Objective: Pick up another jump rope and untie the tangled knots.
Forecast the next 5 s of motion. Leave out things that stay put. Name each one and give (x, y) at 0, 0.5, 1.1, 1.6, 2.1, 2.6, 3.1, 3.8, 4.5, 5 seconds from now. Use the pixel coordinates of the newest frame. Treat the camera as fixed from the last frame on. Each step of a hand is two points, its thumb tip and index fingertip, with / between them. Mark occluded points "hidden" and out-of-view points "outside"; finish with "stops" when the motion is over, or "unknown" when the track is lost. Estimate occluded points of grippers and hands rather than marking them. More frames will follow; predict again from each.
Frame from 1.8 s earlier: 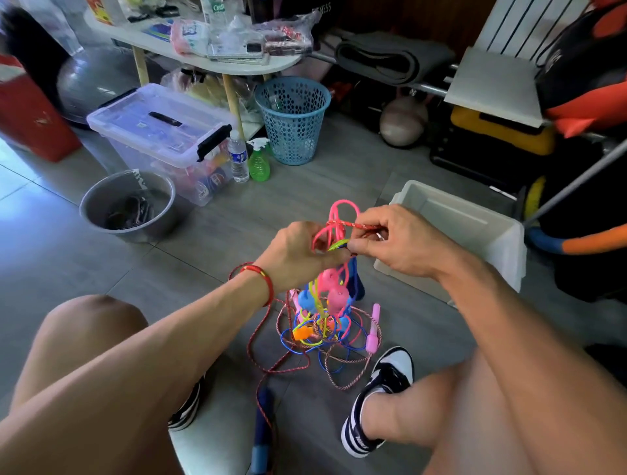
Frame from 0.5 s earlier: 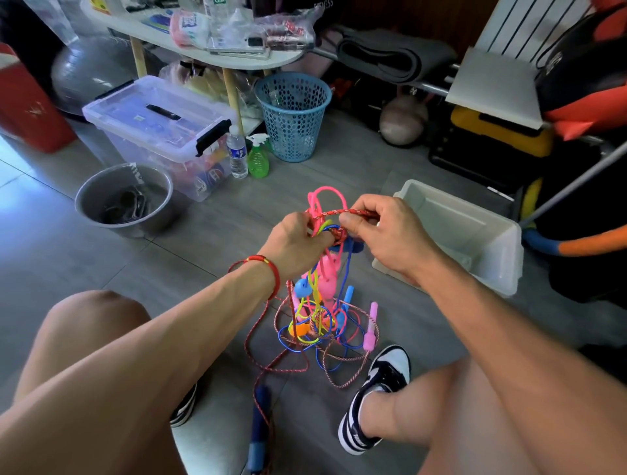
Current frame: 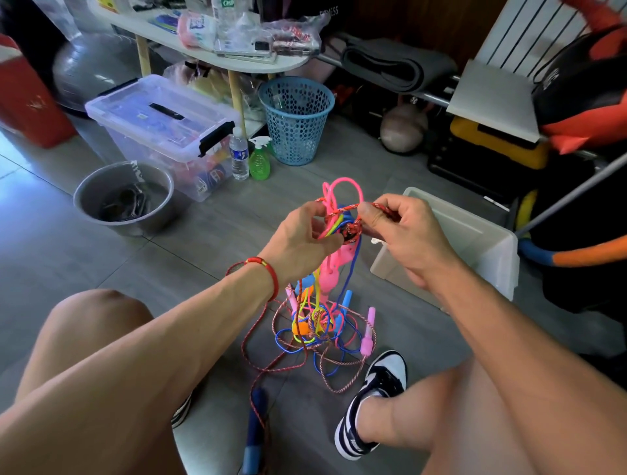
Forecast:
red jump rope with blue handles: (349, 225) (349, 222) (344, 214) (339, 212) (340, 214) (351, 217) (352, 219) (348, 215) (448, 203) (437, 265)
tangled bunch of colorful jump ropes: (326, 289) (328, 288) (326, 282) (324, 281) (329, 282) (325, 287) (325, 292) (317, 297) (317, 301) (321, 308)
left hand: (338, 237)/(341, 220) (346, 230)/(350, 226) (337, 224)/(333, 206) (330, 233)/(334, 209) (332, 232)/(337, 213) (330, 231)/(327, 226) (340, 240)/(322, 230) (346, 240)/(319, 233) (321, 262)/(324, 259) (279, 231)/(305, 229)
right hand: (357, 206)/(360, 222) (350, 228)/(357, 220) (347, 222)/(345, 208) (356, 226)/(347, 204) (360, 222)/(350, 207) (337, 233)/(340, 206) (343, 203)/(351, 187) (341, 197)/(356, 183) (430, 167)/(431, 172) (385, 195)/(395, 206)

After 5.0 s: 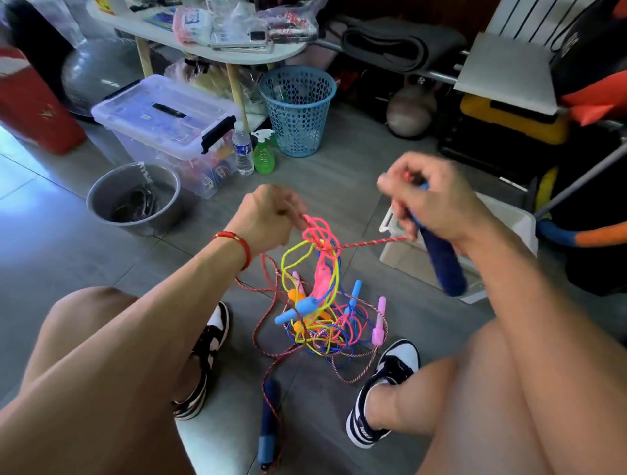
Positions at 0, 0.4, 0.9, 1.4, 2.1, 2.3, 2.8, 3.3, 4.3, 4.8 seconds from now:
red jump rope with blue handles: (439, 250) (372, 242) (348, 317) (279, 202) (291, 198) (332, 259) (336, 254) (339, 254) (235, 291) (214, 321)
tangled bunch of colorful jump ropes: (321, 299) (325, 289) (317, 300) (339, 299) (337, 300) (333, 302) (330, 307) (329, 314) (338, 315) (338, 315)
left hand: (276, 222)/(302, 219) (233, 178)/(243, 189) (324, 183)/(310, 214) (203, 195)/(194, 199) (236, 168)/(245, 184) (287, 228)/(289, 195) (315, 215)/(316, 225) (291, 201)/(301, 216) (246, 316)/(247, 319) (208, 344)/(211, 335)
right hand: (380, 179)/(391, 190) (396, 251)/(400, 250) (318, 225)/(314, 214) (341, 222)/(348, 231) (333, 233)/(351, 232) (322, 233)/(346, 232) (324, 228)/(335, 226) (349, 234)/(341, 227) (216, 259)/(242, 275) (282, 426)/(262, 418)

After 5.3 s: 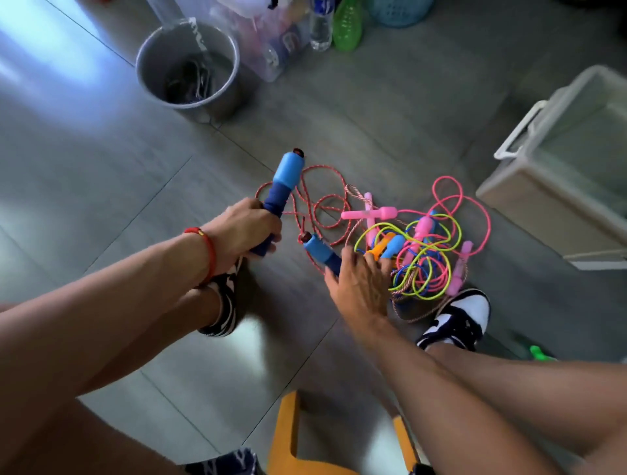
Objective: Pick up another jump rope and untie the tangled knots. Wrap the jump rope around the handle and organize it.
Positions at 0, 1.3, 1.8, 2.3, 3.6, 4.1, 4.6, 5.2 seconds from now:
red jump rope with blue handles: (280, 196) (226, 61) (314, 151) (347, 189) (301, 125) (267, 91) (282, 112) (263, 163)
left hand: (278, 231)/(279, 228) (253, 146)/(245, 113) (301, 204)/(331, 167) (329, 269)/(363, 195) (249, 276)/(335, 215) (262, 195)/(301, 164) (269, 206)/(318, 185) (263, 202)/(262, 186)
right hand: (329, 272)/(345, 265) outside (321, 118)/(314, 128) (335, 111)/(330, 118) (355, 116)/(340, 94) (369, 155)/(345, 180) (323, 227)/(313, 229) (397, 295)/(434, 266)

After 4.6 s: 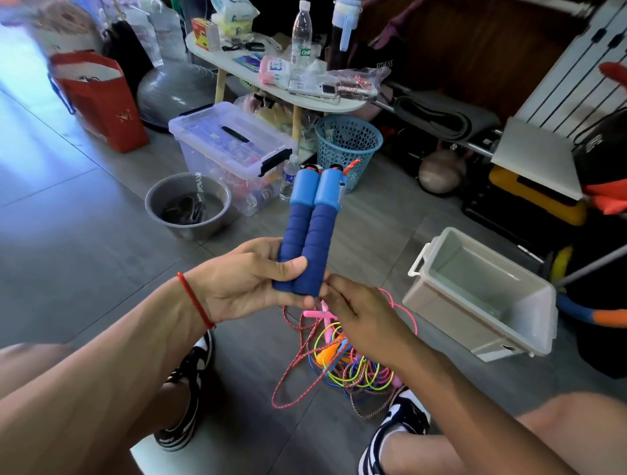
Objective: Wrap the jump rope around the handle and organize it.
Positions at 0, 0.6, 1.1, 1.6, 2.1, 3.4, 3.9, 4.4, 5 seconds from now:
red jump rope with blue handles: (309, 231) (285, 256) (350, 367) (359, 358) (285, 258) (300, 303) (351, 372) (363, 338) (333, 286)
left hand: (309, 266)/(323, 262) (272, 284)/(270, 274) (308, 369)/(320, 352) (290, 344)/(321, 333) (272, 290)/(276, 286) (284, 313)/(279, 316) (318, 367)/(324, 352) (320, 348)/(325, 330) (305, 305)/(301, 300)
right hand: (323, 286)/(312, 293) (364, 312)/(378, 308) (358, 290)/(372, 278) (374, 254)/(379, 256) (333, 334)/(328, 349) (404, 297)/(390, 306) (350, 286)/(360, 292) (353, 328)/(357, 340) (351, 312)/(351, 344)

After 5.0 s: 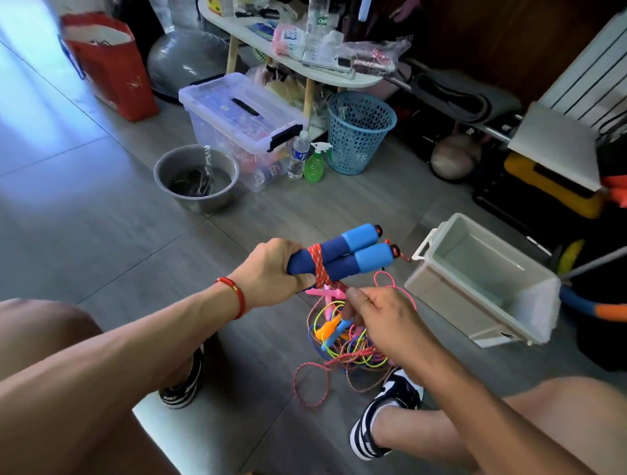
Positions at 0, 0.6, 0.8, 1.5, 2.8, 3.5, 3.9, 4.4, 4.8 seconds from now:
red jump rope with blue handles: (335, 260) (358, 243) (343, 271) (314, 243) (371, 335) (324, 259) (328, 274) (337, 319) (360, 344)
left hand: (307, 277)/(303, 271) (339, 293)/(329, 266) (336, 275)/(340, 269) (309, 252)/(309, 253) (362, 357)/(370, 309) (333, 273)/(328, 259) (328, 290)/(321, 261) (325, 332)/(334, 288) (363, 358)/(359, 320)
right hand: (351, 285)/(350, 316) (342, 245)/(338, 280) (339, 279)/(343, 302) (346, 280)/(335, 308) (364, 296)/(370, 295) (345, 296)/(337, 320) (361, 337)/(346, 304) (346, 325)/(345, 317) (349, 335)/(352, 319)

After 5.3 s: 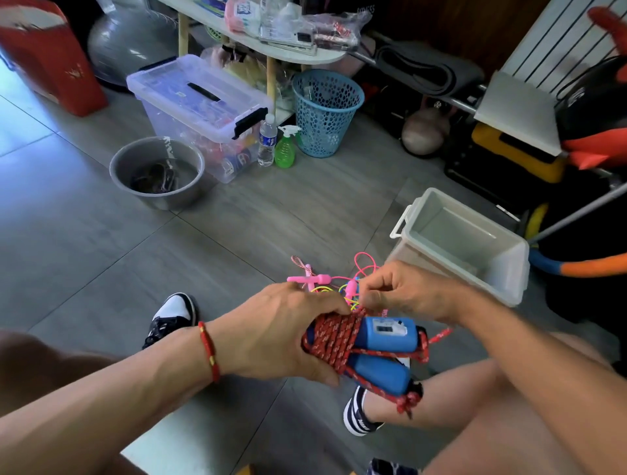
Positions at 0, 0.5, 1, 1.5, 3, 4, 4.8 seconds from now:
red jump rope with blue handles: (355, 345) (296, 275) (308, 268) (325, 243) (324, 258) (317, 251) (295, 268)
left hand: (343, 382)/(347, 319) (309, 286)/(303, 279) (316, 288)/(299, 271) (315, 276)/(315, 235) (317, 266)/(308, 223) (312, 267)/(303, 225) (299, 286)/(286, 255)
right hand: (350, 305)/(362, 315) (327, 301)/(320, 310) (326, 288)/(315, 318) (310, 227)/(304, 270) (325, 246)/(322, 283) (311, 251)/(312, 292) (298, 284)/(300, 284)

